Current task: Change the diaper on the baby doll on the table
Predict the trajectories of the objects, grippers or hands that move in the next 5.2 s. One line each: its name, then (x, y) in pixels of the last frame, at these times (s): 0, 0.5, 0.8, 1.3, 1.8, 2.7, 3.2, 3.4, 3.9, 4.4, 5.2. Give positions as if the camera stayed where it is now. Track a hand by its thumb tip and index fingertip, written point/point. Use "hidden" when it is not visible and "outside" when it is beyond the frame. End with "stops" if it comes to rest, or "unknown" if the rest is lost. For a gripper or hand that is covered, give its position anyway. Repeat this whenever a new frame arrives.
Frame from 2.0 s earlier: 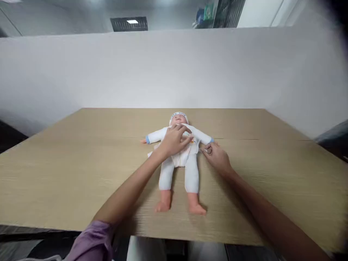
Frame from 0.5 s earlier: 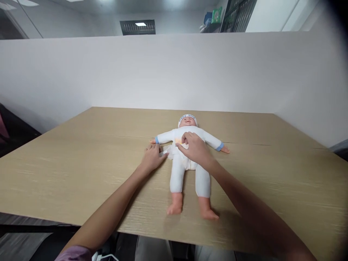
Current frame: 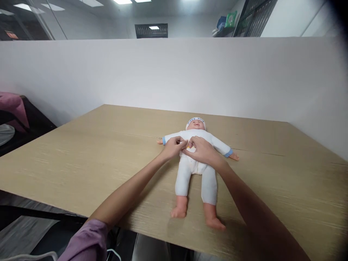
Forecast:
baby doll in white outfit: (196, 154) (196, 154) (196, 154) (196, 154) (196, 154) (196, 154) (196, 154) (196, 154) (196, 153) (196, 154) outside
white diaper with orange print: (196, 161) (195, 158) (198, 154) (196, 157) (197, 158) (196, 159) (195, 159) (196, 159) (196, 158) (196, 160) outside
left hand: (189, 140)/(184, 147) (189, 144)/(184, 143) (196, 168)/(194, 171) (196, 172)/(187, 173) (193, 171)/(190, 173) (193, 170)/(188, 166) unknown
right hand: (184, 149)/(191, 148) (195, 140)/(198, 140) (198, 173)/(200, 172) (201, 174)/(204, 179) (199, 178)/(200, 174) (205, 171)/(207, 171) (205, 169)/(207, 170) (207, 167)/(208, 171) (219, 151)/(223, 144) (215, 146)/(215, 145) outside

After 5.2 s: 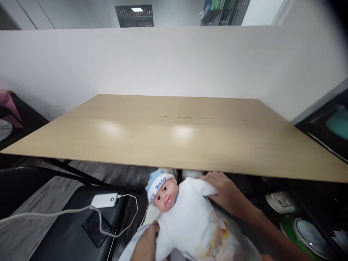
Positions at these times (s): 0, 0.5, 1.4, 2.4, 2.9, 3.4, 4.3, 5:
baby doll in white outfit: (198, 228) (196, 234) (199, 240) (194, 223) (188, 225) (187, 230) stops
white diaper with orange print: (222, 238) (209, 242) outside hidden hidden (196, 180) (199, 180) (198, 180)
left hand: (169, 239)/(168, 225) (168, 253)/(162, 230) outside (232, 248)/(226, 222) outside/(231, 230) outside/(220, 239) outside/(221, 242) outside/(223, 240)
right hand: (207, 189)/(199, 180) (206, 209)/(201, 204) (204, 223)/(203, 229) unknown

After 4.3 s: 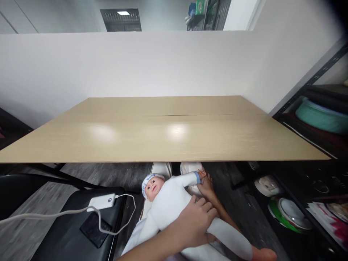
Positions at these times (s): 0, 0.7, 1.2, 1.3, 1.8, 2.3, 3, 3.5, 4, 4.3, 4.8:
baby doll in white outfit: (184, 216) (183, 215) (183, 215) (183, 215) (183, 216) (183, 217) (188, 193) (185, 161) (181, 138) (179, 127) (177, 113)
white diaper with orange print: (191, 170) (191, 168) (192, 168) (192, 169) (198, 184) (192, 168) stops
left hand: (219, 243)/(213, 220) (220, 242)/(214, 217) (219, 242)/(212, 218) (218, 241)/(212, 218) (219, 243)/(214, 218) (223, 248)/(220, 222) (157, 182)/(149, 165) (159, 152)/(161, 139) (160, 133)/(158, 128) (161, 123)/(157, 118) (158, 113)/(155, 108)
right hand: (197, 179)/(196, 169) (190, 177)/(184, 165) (197, 174)/(197, 164) (198, 174)/(198, 166) (205, 173)/(205, 167) (184, 186)/(177, 178) (198, 161)/(194, 151) (203, 146)/(202, 141) (196, 130)/(198, 129) (194, 123)/(194, 119) (191, 111)/(193, 108)

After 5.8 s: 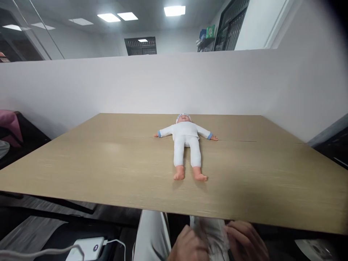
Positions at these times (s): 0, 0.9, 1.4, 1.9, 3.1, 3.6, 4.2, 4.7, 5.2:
baby doll in white outfit: (186, 136) (186, 136) (186, 136) (186, 136) (184, 136) (178, 127) (180, 127) (184, 137) (184, 137)
white diaper with orange print: (211, 238) outside (190, 231) (191, 216) (191, 207) (187, 179) (184, 156) stops
left hand: (206, 255)/(207, 256) outside (187, 233)/(188, 222) (185, 237)/(185, 235) (195, 158)/(203, 155) (193, 128)/(195, 121) (192, 134)/(194, 127) (174, 162)/(179, 152) (168, 160)/(176, 158)

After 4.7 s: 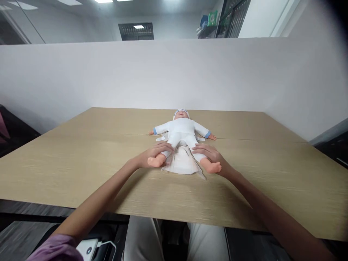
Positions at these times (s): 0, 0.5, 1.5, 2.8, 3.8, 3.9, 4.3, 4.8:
baby doll in white outfit: (182, 136) (182, 135) (182, 147) stops
white diaper with orange print: (182, 158) (182, 158) (182, 136) (183, 155) (182, 151) (181, 151) (180, 154) (181, 155)
left hand: (170, 164)/(177, 153) (164, 162)/(173, 159) (177, 124)/(176, 126) (199, 147)/(195, 140) (172, 141)/(171, 135) (166, 144)/(164, 140) (160, 149)/(156, 152) (173, 137)/(170, 143)
right hand: (202, 158)/(192, 153) (204, 160)/(193, 159) (190, 126)/(188, 129) (204, 152)/(210, 156) (193, 153)/(188, 141) (188, 150)/(184, 141) (170, 144)/(176, 142) (170, 144)/(178, 143)

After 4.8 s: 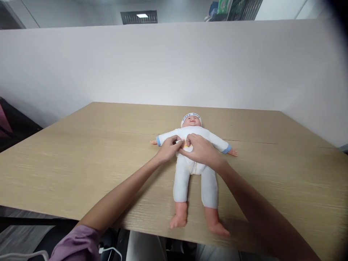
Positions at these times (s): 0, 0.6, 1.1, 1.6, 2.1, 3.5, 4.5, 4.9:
left hand: (185, 140)/(181, 147) (184, 144)/(180, 144) (193, 177)/(187, 177) (191, 169)/(184, 171) (190, 168)/(187, 169) unknown
right hand: (180, 148)/(190, 147) (193, 141)/(195, 142) (203, 178)/(205, 178) (198, 170)/(199, 172) (198, 174)/(199, 172) (201, 164)/(203, 169) (199, 165)/(202, 169) (211, 174)/(206, 167)

